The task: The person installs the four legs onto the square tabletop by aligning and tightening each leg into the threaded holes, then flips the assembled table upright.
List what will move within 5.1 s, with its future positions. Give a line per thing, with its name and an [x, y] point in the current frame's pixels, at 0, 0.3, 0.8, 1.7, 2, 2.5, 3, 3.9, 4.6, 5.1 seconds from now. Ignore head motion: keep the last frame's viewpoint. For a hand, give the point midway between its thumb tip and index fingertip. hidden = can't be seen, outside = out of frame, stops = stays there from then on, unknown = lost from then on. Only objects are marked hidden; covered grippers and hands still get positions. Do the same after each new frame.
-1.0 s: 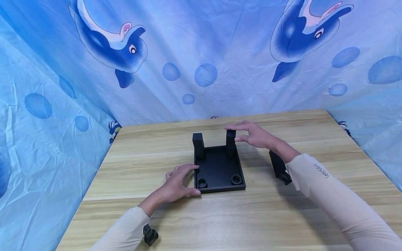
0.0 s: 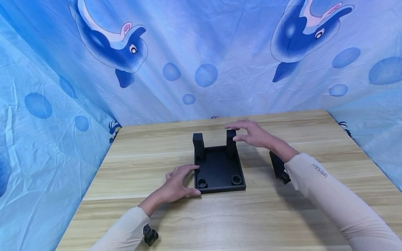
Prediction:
black square table leg: [276, 164] [276, 164] [276, 164] [276, 164] [276, 164] [276, 164] [276, 164] [276, 161] [274, 160] [265, 157]
right hand: [226, 133] [226, 134] [226, 135] [241, 135] [247, 140] [260, 149] [272, 162] [280, 174] [271, 160] [268, 148]

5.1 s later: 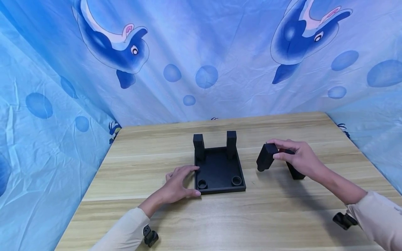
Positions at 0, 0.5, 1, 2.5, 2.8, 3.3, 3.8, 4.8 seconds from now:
black square table leg: [266, 157] [257, 157] [244, 163] [240, 172] stops
right hand: [268, 149] [259, 149] [245, 155] [235, 170] [232, 168] [233, 169] [235, 168] [237, 171]

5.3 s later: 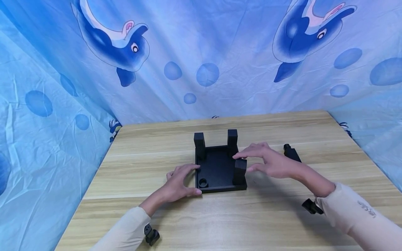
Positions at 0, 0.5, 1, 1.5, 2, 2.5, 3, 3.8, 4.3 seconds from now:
right hand: [238, 165] [242, 170] [237, 165] [241, 170] [237, 167] [237, 166] [235, 167] [240, 165] [254, 164]

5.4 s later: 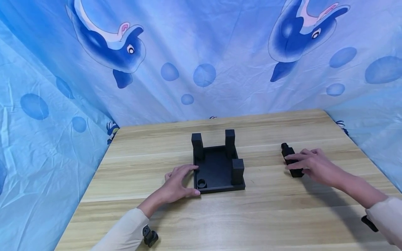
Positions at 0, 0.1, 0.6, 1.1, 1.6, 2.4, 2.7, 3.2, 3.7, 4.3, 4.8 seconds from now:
black square table leg: [292, 161] [292, 161] [292, 160] [292, 159] [292, 158] [288, 151] [281, 147] [273, 145] [250, 142] [220, 151] [198, 169]
right hand: [294, 170] [296, 172] [298, 174] [297, 172] [298, 171] [285, 146] [285, 138] [276, 135] [250, 132] [218, 141] [192, 159]

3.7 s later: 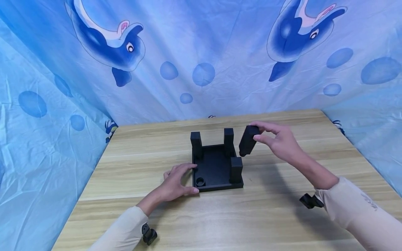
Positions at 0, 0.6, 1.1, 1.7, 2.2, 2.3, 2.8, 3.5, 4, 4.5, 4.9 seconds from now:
black square table leg: [249, 140] [220, 149] [198, 167] [196, 173] stops
right hand: [249, 131] [217, 140] [191, 158] [188, 166] [187, 166] [186, 167] [190, 173] [187, 171] [187, 170] [190, 167] [189, 172]

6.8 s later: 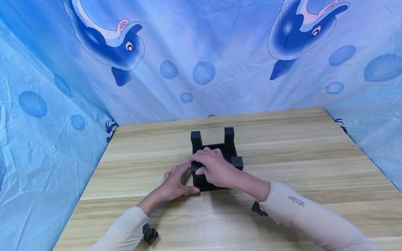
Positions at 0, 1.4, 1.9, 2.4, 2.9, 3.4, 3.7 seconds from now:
left hand: [195, 180] [191, 180] [187, 171] [186, 167] [190, 167] [188, 165] [189, 163]
right hand: [188, 171] [211, 152] [232, 146] [236, 153] [237, 164] [235, 162] [237, 158]

